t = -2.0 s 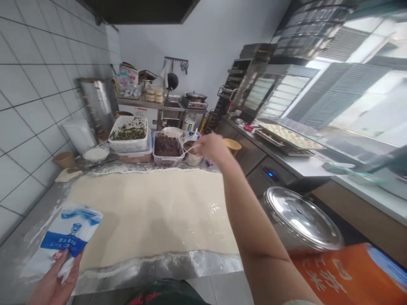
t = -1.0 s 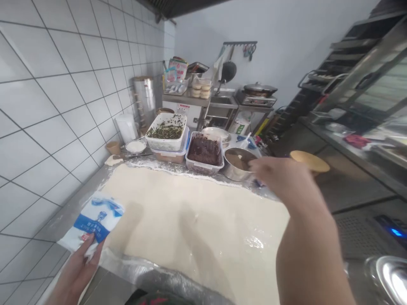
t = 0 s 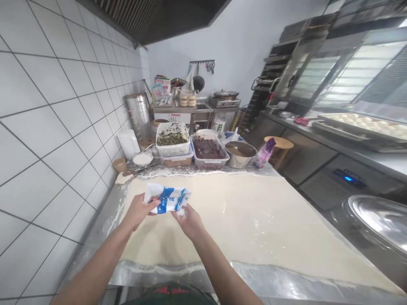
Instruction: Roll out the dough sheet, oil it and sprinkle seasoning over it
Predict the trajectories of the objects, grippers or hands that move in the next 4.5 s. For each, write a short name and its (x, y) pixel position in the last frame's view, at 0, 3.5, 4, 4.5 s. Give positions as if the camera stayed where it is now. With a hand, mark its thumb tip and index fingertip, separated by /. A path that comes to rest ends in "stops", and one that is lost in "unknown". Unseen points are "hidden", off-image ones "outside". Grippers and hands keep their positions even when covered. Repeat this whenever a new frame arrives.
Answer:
blue and white salt bag: (167, 200) (72, 246) (62, 244) (62, 243)
left hand: (161, 200)/(159, 197) (76, 254)/(74, 242) (65, 251)/(64, 238) (64, 252)/(64, 237)

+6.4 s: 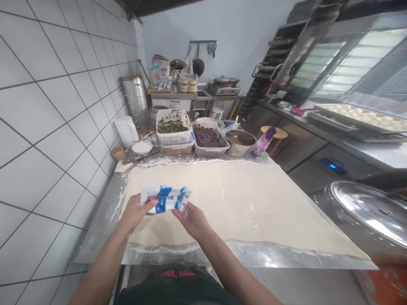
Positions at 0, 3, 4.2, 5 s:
blue and white salt bag: (165, 199) hidden (250, 168) (276, 162)

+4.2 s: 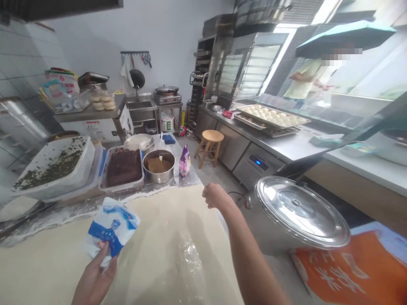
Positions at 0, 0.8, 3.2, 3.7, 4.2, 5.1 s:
blue and white salt bag: (111, 230) (164, 198) hidden (172, 184) stops
purple seasoning bag: (184, 162) (184, 162) (110, 220) (43, 291) outside (51, 297)
left hand: (110, 246)/(109, 236) (156, 209)/(160, 212) (118, 272)/(85, 236) outside outside outside
right hand: (203, 202)/(199, 200) (171, 194)/(172, 198) (54, 208)/(73, 204) (96, 266)/(86, 265) unknown

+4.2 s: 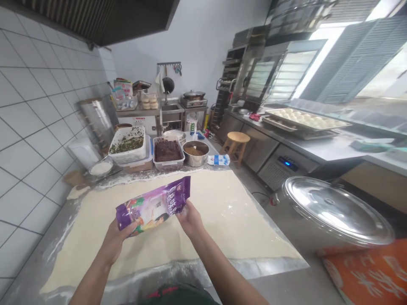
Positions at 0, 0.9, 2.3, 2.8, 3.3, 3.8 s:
purple seasoning bag: (154, 207) (155, 205) (152, 205) (151, 207) (148, 211) (148, 212)
left hand: (137, 221)/(133, 209) (138, 214)/(135, 206) (135, 215)/(135, 209) (134, 214)/(132, 206) (133, 222)/(131, 215) (132, 224)/(131, 217)

